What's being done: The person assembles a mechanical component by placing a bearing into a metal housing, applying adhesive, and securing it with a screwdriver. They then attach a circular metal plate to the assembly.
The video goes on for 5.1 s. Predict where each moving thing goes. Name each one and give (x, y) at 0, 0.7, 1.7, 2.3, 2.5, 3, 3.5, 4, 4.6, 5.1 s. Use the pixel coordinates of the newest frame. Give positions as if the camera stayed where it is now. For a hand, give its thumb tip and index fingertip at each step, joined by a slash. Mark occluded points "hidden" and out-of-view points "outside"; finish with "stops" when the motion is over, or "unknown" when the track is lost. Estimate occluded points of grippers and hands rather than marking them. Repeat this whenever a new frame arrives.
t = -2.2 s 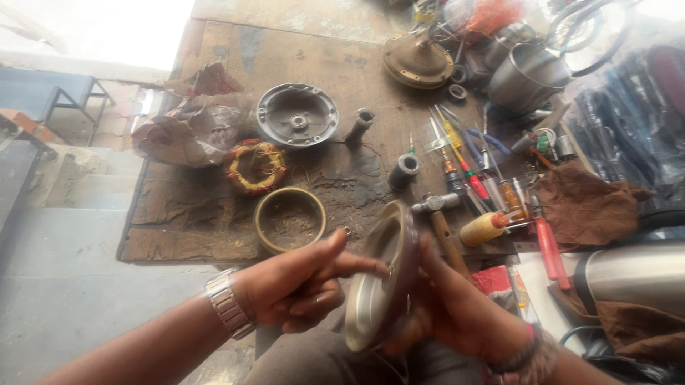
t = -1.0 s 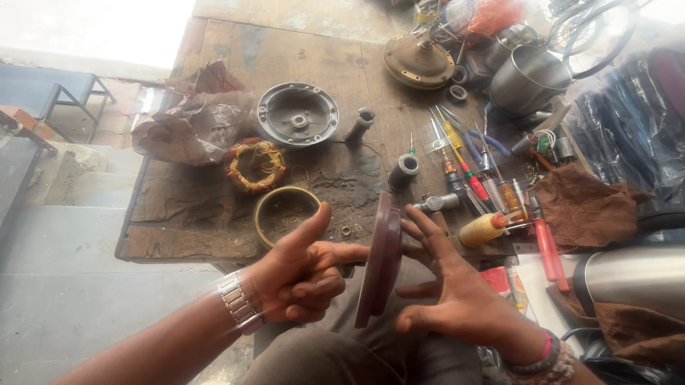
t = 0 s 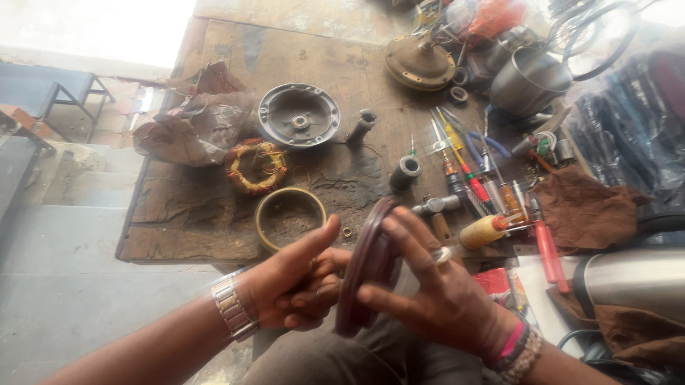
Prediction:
maroon round motor cover: (369, 265) (385, 252) (393, 263) (392, 273) (391, 262) (382, 259) (381, 252) (384, 265) (379, 274) (368, 258)
left hand: (329, 214)/(381, 272) (324, 203)/(385, 258) (337, 214)/(395, 265) (340, 225)/(387, 274) (328, 211)/(391, 266) (319, 204)/(382, 263) (310, 199)/(378, 252) (334, 224)/(384, 271) (327, 220)/(380, 278) (299, 200)/(374, 257)
right hand: (378, 313)/(405, 209) (454, 231)/(408, 305) (410, 321)/(419, 227) (415, 284)/(402, 213) (383, 321)/(393, 251) (469, 235)/(417, 290) (413, 301)/(416, 206) (413, 273)/(389, 237) (402, 269)/(371, 232) (440, 241)/(400, 263)

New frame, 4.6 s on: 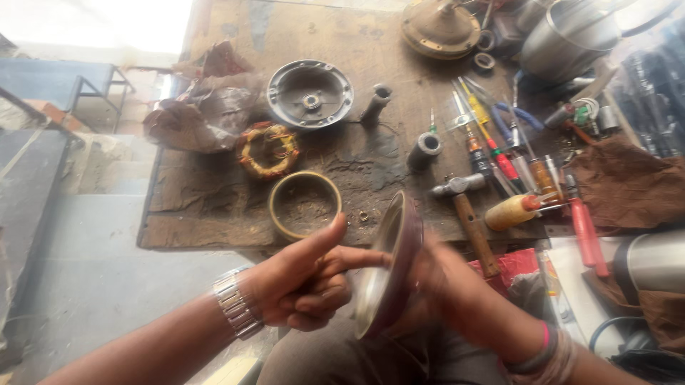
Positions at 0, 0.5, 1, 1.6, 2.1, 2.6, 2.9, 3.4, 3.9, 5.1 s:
maroon round motor cover: (390, 265) (379, 248) (387, 254) (384, 265) (374, 253) (392, 262) (397, 268) (388, 265) (381, 264) (384, 254)
left hand: (333, 210)/(391, 268) (305, 189)/(384, 247) (328, 209)/(388, 260) (328, 209)/(389, 269) (324, 198)/(390, 262) (323, 200)/(390, 262) (335, 207)/(400, 271) (332, 210)/(397, 270) (323, 207)/(387, 267) (316, 195)/(392, 253)
right hand: (413, 261)/(382, 220) (457, 229)/(415, 251) (395, 290)/(397, 202) (408, 281)/(395, 221) (401, 323)/(391, 245) (444, 246)/(422, 229) (420, 293)/(406, 212) (388, 325)/(394, 243) (380, 309)/(406, 194) (387, 320)/(410, 192)

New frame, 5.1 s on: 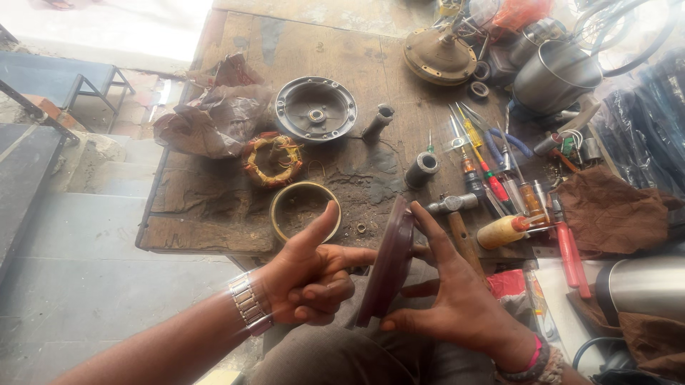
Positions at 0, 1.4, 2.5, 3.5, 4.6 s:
maroon round motor cover: (387, 261) (391, 262) (383, 257) (373, 255) (370, 245)
left hand: (324, 201)/(393, 261) (320, 200)/(393, 261) (317, 199)/(392, 259) (314, 189)/(390, 248) (315, 191)/(383, 245)
right hand: (389, 325)/(413, 203) (418, 299)/(422, 211) (386, 321)/(407, 204) (440, 237)/(421, 314) (465, 237)/(427, 232)

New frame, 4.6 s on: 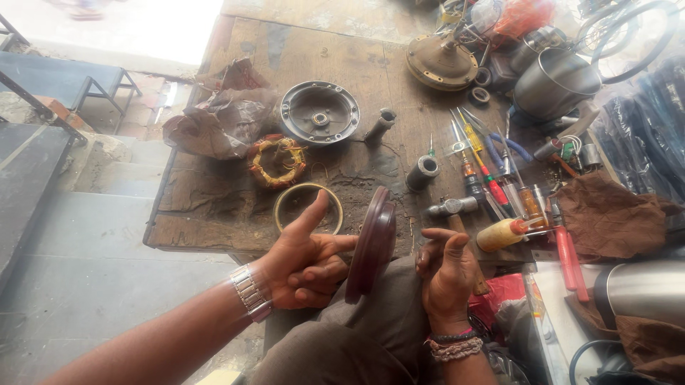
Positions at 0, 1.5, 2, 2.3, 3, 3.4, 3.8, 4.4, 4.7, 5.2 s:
maroon round motor cover: (371, 245) (388, 266) (388, 258) (389, 253) (403, 261) (401, 255) (406, 254) (387, 221) stops
left hand: (317, 191)/(384, 245) (327, 198)/(392, 273) (319, 198)/(386, 257) (316, 195)/(387, 252) (383, 235)/(398, 260) (408, 290)/(406, 245) (379, 298)/(394, 247) (371, 221)/(364, 197) (368, 210)/(361, 180) (371, 220)/(367, 179)
right hand: (465, 239)/(428, 234) (403, 277)/(402, 257) (506, 230)/(439, 233) (497, 248)/(437, 228) (461, 251)/(412, 234) (461, 234)/(417, 223) (463, 225)/(418, 217) (428, 218)/(432, 204) (497, 262)/(509, 255) (484, 239)/(511, 226)

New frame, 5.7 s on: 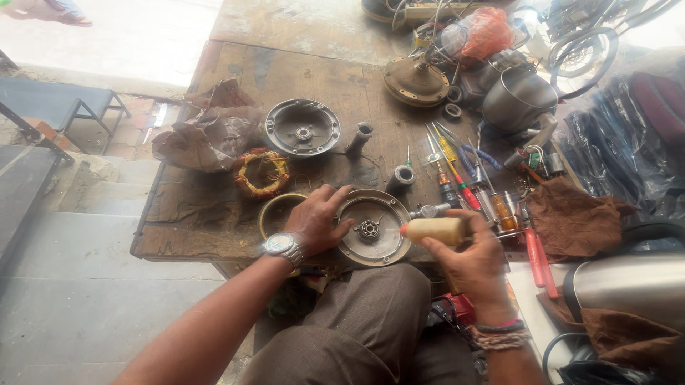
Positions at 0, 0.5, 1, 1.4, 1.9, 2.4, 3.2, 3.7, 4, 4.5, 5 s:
small oil bottle with red cap: (435, 231) (403, 231) (410, 231) (412, 226) (410, 233) (474, 242) (474, 232) stops
left hand: (351, 223)/(348, 186) (351, 224)/(346, 186) (350, 224)/(347, 188) (349, 224)/(347, 188) (349, 222)/(346, 187) (349, 218)/(347, 186) (363, 225)/(367, 223) (359, 240)/(375, 222) (356, 240)/(362, 209) (322, 181)/(380, 216) (325, 204)/(369, 236)
right hand: (426, 239)/(447, 211) (397, 240)/(416, 215) (402, 237)/(421, 215) (402, 232)/(422, 210) (400, 240)/(421, 217) (483, 245)/(493, 250) (410, 237)/(423, 237) (397, 233)/(413, 220) (386, 235)/(401, 220) (385, 246)/(403, 186) (392, 225)/(369, 200)

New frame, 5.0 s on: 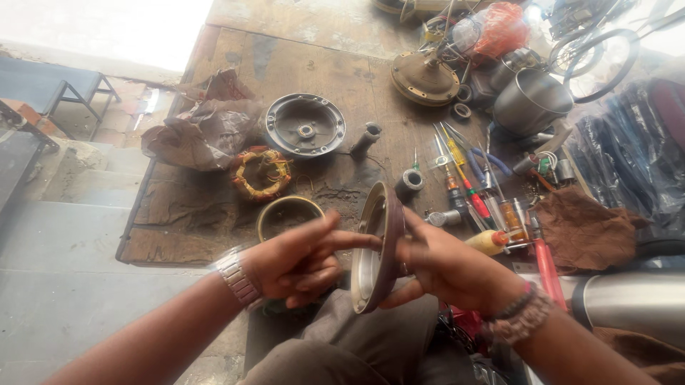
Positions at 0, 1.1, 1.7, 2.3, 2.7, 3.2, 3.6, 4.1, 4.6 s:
maroon round motor cover: (378, 247) (364, 249) (349, 232) (356, 233) (362, 231) (369, 234) (370, 236) (372, 250) (357, 226)
left hand: (334, 213)/(379, 246) (319, 201)/(377, 252) (296, 184)/(356, 230) (306, 185)/(369, 232) (309, 185)/(374, 228) (314, 187)/(377, 233) (315, 187)/(376, 235) (328, 203)/(372, 253) (293, 184)/(364, 234)
right hand: (408, 241)/(380, 208) (381, 262)/(376, 221) (378, 285)/(390, 211) (362, 289)/(382, 189) (366, 285)/(388, 187) (367, 288)/(390, 185) (368, 290)/(389, 183) (411, 216)/(349, 246) (399, 262)/(397, 327)

